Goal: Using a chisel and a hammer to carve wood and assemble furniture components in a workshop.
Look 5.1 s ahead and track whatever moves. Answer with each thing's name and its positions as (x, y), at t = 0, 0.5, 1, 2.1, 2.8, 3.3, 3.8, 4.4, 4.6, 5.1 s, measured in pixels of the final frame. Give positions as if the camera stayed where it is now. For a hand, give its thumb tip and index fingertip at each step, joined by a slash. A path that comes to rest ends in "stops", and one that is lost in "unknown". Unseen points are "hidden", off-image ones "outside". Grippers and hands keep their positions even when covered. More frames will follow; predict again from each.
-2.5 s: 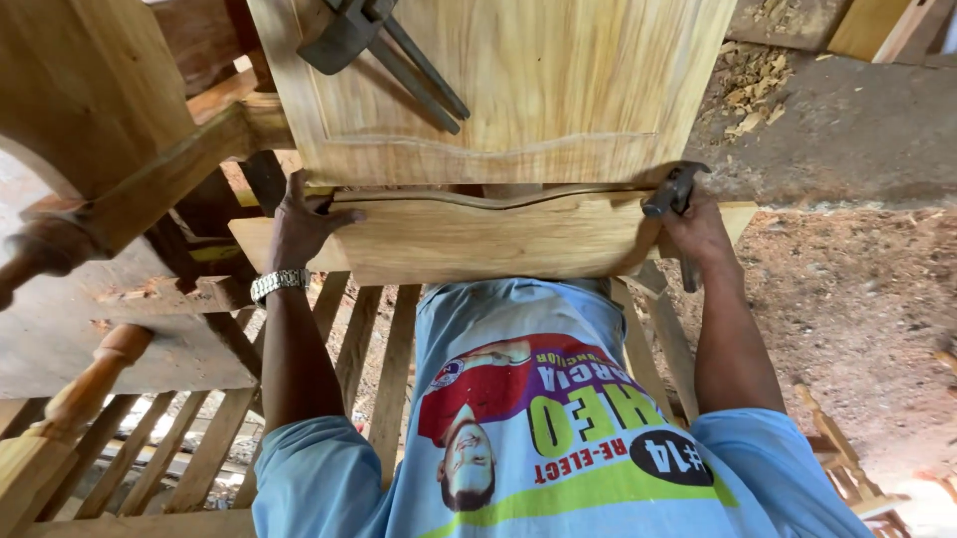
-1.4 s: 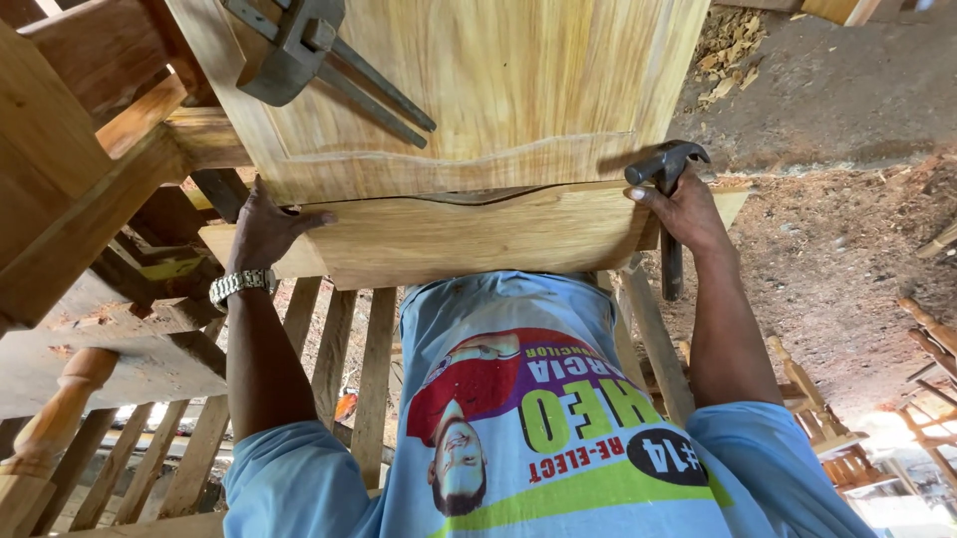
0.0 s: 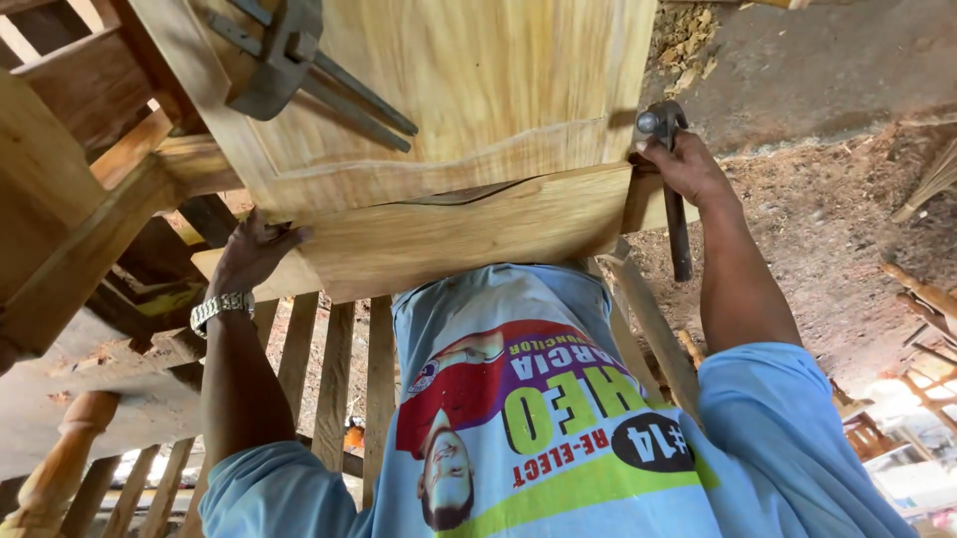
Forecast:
claw hammer: (670, 167) (671, 154) (688, 153) (675, 151) (661, 163) (665, 161) (663, 161) (677, 212) (627, 300) (570, 302)
curved wooden rail with tenons: (467, 239) (479, 227) (494, 218) (468, 224) (449, 224) (451, 223) (448, 225) (458, 225) (464, 228) (457, 217)
left hand: (308, 234)/(281, 221) (304, 222)/(287, 201) (314, 209)/(258, 171) (296, 209)/(269, 212) (293, 211)/(273, 199) (288, 210)/(275, 202) (279, 186)/(287, 200) (309, 210)/(266, 201) (306, 208)/(262, 203) (301, 202)/(263, 198)
right hand: (646, 151)/(647, 151) (661, 160)/(658, 142) (663, 115)/(669, 116) (659, 136)/(665, 132) (645, 149)/(654, 135) (643, 149)/(655, 137) (646, 148)/(657, 138) (673, 189)/(685, 188) (620, 285)/(640, 263) (566, 285)/(558, 283)

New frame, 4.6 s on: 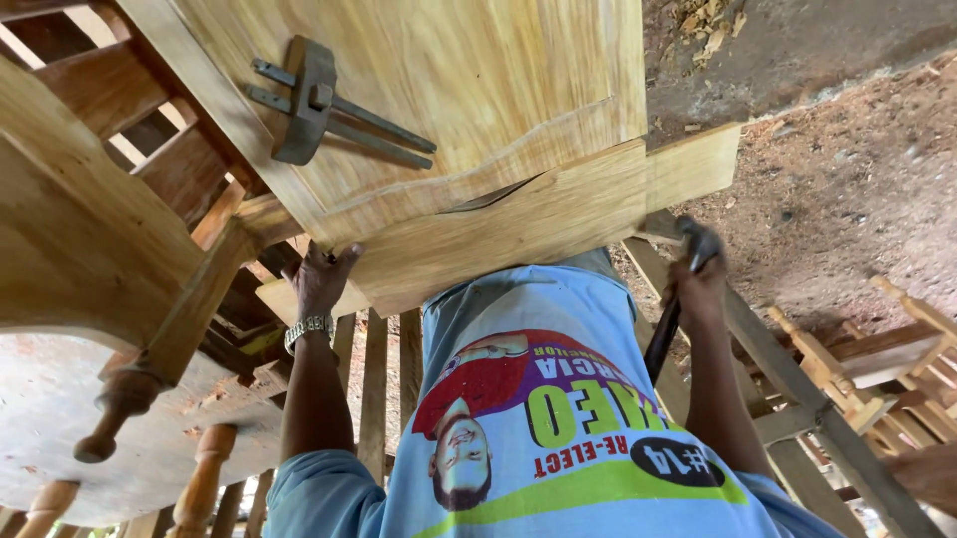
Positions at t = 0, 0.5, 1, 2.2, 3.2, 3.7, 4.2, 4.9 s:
claw hammer: (685, 281) (627, 293) (623, 300) (662, 125) (629, 316) (625, 304) (626, 294) (656, 264)
right hand: (673, 267)/(692, 240) (619, 277)/(611, 276) (614, 283)/(611, 283) (639, 104)/(655, 100) (622, 303)/(614, 301) (616, 293)/(611, 297) (614, 289)/(611, 292) (644, 243)/(659, 243)

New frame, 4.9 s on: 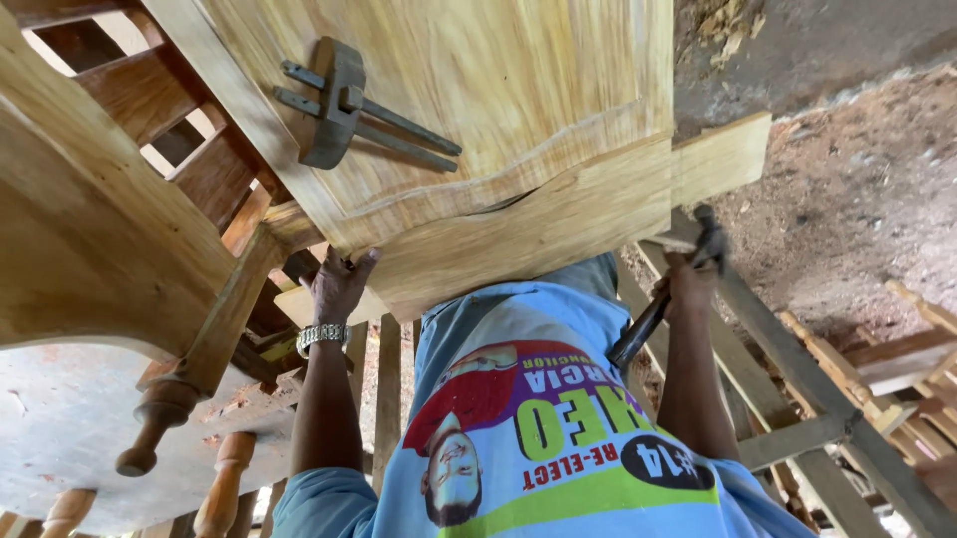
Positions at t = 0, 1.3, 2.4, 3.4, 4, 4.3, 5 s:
claw hammer: (680, 276) (666, 172) (667, 321) (613, 324) (615, 324) (606, 319) (602, 322)
curved wooden rail with tenons: (519, 242) (524, 271) (525, 264) (522, 261) (525, 255) (524, 260) (530, 264)
left hand: (378, 254)/(344, 245) (388, 282)/(363, 275) (385, 279)/(360, 264) (381, 276)/(340, 261) (385, 277)/(344, 261) (384, 277)/(354, 268) (391, 288)/(355, 270)
right hand: (669, 255)/(684, 256) (643, 154)/(664, 138) (657, 309)/(663, 308) (601, 308)/(600, 306) (602, 310)/(600, 307) (597, 307)/(595, 313) (590, 306)/(588, 308)

